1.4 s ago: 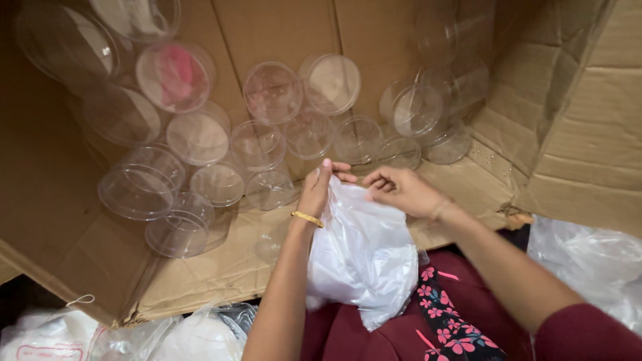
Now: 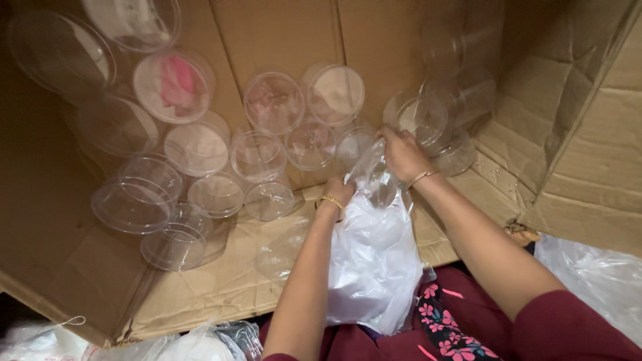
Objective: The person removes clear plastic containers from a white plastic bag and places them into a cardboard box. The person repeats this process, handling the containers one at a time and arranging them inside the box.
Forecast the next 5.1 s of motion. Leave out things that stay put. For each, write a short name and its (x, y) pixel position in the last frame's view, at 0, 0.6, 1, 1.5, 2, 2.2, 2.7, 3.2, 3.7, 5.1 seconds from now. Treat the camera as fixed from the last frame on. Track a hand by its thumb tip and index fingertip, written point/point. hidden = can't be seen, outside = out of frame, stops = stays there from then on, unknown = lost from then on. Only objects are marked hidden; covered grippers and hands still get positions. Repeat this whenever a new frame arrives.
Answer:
bunch of white plastic bags: (371, 259) (349, 277) (337, 256) (341, 277) (305, 285) (339, 255) (361, 256) (370, 259) (369, 260) (339, 293)
clear round plastic container: (361, 152) (348, 213) (337, 201) (348, 208) (348, 278) (423, 311) (539, 278) stops
clear round plastic container: (335, 94) (335, 94) (335, 94) (335, 94) (335, 94) (335, 94) (335, 94) (335, 94) (335, 94) (339, 216)
thin translucent plastic bag: (373, 175) (353, 230) (339, 200) (350, 206) (340, 276) (415, 300) (551, 286) stops
thin translucent plastic bag: hidden hidden hidden hidden hidden hidden hidden hidden (360, 209) (343, 235)
left hand: (353, 179)/(352, 176) (312, 216)/(319, 223) (309, 192)/(299, 197) (314, 214)/(308, 208) (347, 204)/(339, 199) (356, 195)/(351, 185) (331, 172)/(351, 170) (343, 194)/(344, 182) (342, 191)/(343, 196) (305, 223)/(303, 222)
right hand: (391, 145)/(379, 134) (392, 219)/(368, 204) (359, 180)/(358, 175) (350, 197)/(352, 199) (360, 215)/(326, 225) (419, 235)/(392, 219) (484, 224)/(473, 207) (369, 196)/(366, 191) (370, 188)/(363, 186) (379, 230)/(355, 206)

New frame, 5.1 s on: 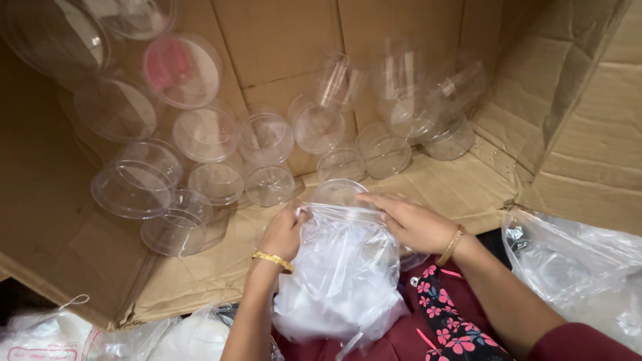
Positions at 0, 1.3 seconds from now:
bunch of white plastic bags: (339, 279) (309, 295)
clear round plastic container: (339, 204) (353, 284)
thin translucent plastic bag: (343, 223) (347, 269)
left hand: (305, 212)/(303, 211) (331, 187)/(329, 188)
right hand: (379, 216)/(355, 193) (359, 235)/(330, 247)

